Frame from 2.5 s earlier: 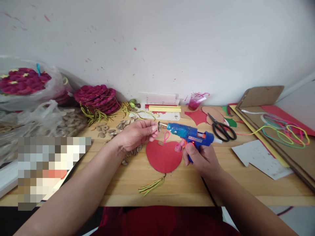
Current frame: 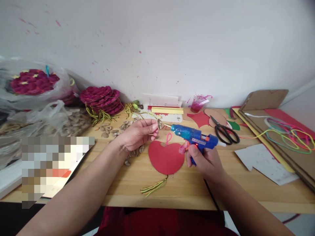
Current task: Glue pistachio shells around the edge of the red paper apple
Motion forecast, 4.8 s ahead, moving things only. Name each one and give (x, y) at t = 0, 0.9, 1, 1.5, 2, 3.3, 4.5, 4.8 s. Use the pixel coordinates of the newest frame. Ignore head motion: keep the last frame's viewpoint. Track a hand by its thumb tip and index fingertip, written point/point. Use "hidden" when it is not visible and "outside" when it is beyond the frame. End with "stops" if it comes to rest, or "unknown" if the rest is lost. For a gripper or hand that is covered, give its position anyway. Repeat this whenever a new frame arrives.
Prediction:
blue hot glue gun: (194, 138) (192, 141) (191, 141) (192, 141) (192, 139) (189, 134) stops
pistachio shell: (160, 124) (159, 123) (159, 123) (159, 123) (159, 123) (174, 144) stops
left hand: (160, 127)/(157, 130) (159, 126)/(155, 129) (160, 126)/(155, 129) (159, 126)/(155, 129) (159, 126)/(155, 129) (170, 146)/(169, 147) (170, 146)/(169, 146) (162, 137)/(166, 137)
right hand: (189, 144)/(184, 151) (184, 149)/(183, 156) (185, 150)/(183, 156) (185, 149)/(183, 155) (184, 148)/(183, 155) (181, 138)/(181, 141) stops

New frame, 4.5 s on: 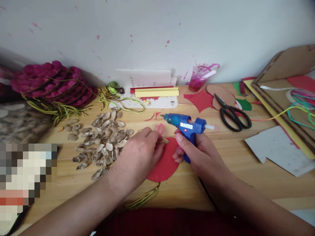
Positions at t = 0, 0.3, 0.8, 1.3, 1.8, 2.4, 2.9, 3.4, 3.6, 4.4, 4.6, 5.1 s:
blue hot glue gun: (186, 127) (186, 127) (188, 126) (187, 126) (189, 125) (189, 125) (189, 126) (189, 125) (190, 126) (200, 120) stops
pistachio shell: (165, 140) (173, 153) stops
left hand: (161, 143)/(161, 143) (149, 134)/(155, 132) (151, 152)/(167, 140) (159, 155)/(166, 142) (164, 155)/(165, 148) (165, 156)/(164, 150) (169, 157)/(164, 152) (166, 157)/(164, 152) (160, 150)/(166, 144) (145, 166)/(162, 127) (142, 161)/(151, 123) (134, 136)/(147, 117)
right hand: (176, 134)/(176, 138) (176, 133)/(176, 136) (176, 132)/(177, 134) (176, 131)/(177, 132) (175, 131)/(179, 132) (174, 132)/(178, 133) (175, 131)/(178, 133) (174, 130)/(180, 135) (175, 129)/(182, 133) (185, 123)/(188, 125) (186, 122)/(188, 126) (185, 124)/(190, 131)

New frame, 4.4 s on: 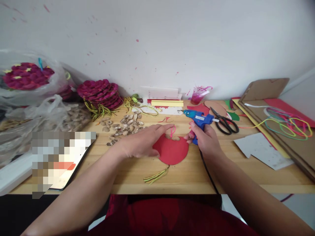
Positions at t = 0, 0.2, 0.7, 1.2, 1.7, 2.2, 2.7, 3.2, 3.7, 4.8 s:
pistachio shell: (157, 129) (157, 129) (157, 129) (157, 127) (157, 130) (157, 133) (163, 134) (169, 134) stops
left hand: (159, 152)/(173, 124) (157, 148)/(164, 122) (152, 130)/(162, 118) (155, 128)/(158, 127) (154, 128)/(157, 124) (153, 130)/(158, 132) (155, 127)/(157, 128) (166, 131)/(166, 132) (165, 124)/(161, 127) (169, 130)/(169, 132)

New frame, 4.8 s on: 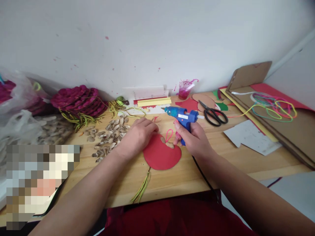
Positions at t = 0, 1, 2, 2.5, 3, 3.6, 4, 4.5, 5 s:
blue hot glue gun: (183, 118) (182, 129) (181, 129) (182, 127) (182, 128) (179, 132) stops
pistachio shell: (157, 133) (149, 122) (148, 122) (148, 121) (148, 121) (143, 117) stops
left hand: (156, 131)/(157, 133) (148, 122)/(147, 120) (148, 122)/(148, 120) (148, 122)/(147, 121) (148, 122)/(146, 121) (142, 117)/(141, 117) stops
right hand: (174, 122)/(176, 127) (173, 137)/(174, 147) (172, 137)/(173, 147) (172, 136)/(175, 145) (172, 136)/(174, 146) (171, 141)/(168, 144) (171, 142)/(167, 144) (171, 141)/(170, 147) (171, 141)/(168, 143)

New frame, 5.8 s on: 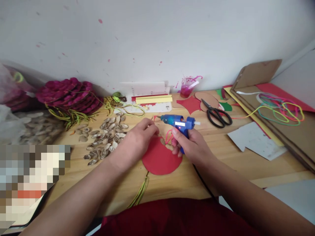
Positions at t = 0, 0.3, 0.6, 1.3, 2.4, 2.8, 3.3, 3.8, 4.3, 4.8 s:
pistachio shell: (158, 134) hidden hidden hidden (161, 130) (163, 130) hidden hidden hidden hidden
left hand: (155, 135)/(160, 136) (156, 137)/(161, 138) (155, 137)/(161, 139) (155, 137)/(161, 138) (149, 133)/(155, 130) (154, 133)/(160, 134) (154, 133)/(160, 137) (147, 134)/(160, 128) (153, 145)/(159, 141) (157, 145)/(158, 142)
right hand: (171, 128)/(172, 138) (171, 128)/(172, 138) (171, 128)/(172, 138) (171, 128)/(171, 137) (171, 128)/(171, 138) (171, 128)/(171, 138) (171, 128)/(172, 137) (172, 126)/(175, 137) stops

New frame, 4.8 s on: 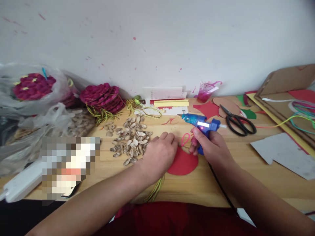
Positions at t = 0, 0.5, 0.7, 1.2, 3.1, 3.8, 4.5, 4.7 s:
blue hot glue gun: (202, 127) (205, 124) (206, 124) (206, 124) (210, 120) (208, 123) stops
pistachio shell: hidden hidden hidden hidden hidden (128, 133) (133, 132) (138, 135)
left hand: (173, 146)/(174, 144) (173, 146)/(175, 144) (169, 141)/(176, 137) (164, 147)/(159, 141) (151, 172)/(159, 162) (128, 136)/(131, 131) (132, 133)/(132, 129) (140, 136)/(139, 133)
right hand: (192, 127)/(195, 139) (195, 125)/(193, 133) (197, 125)/(195, 130) (198, 125)/(196, 132) (199, 123)/(199, 128) (198, 124)/(197, 128) (198, 124)/(197, 130) (197, 125)/(196, 131)

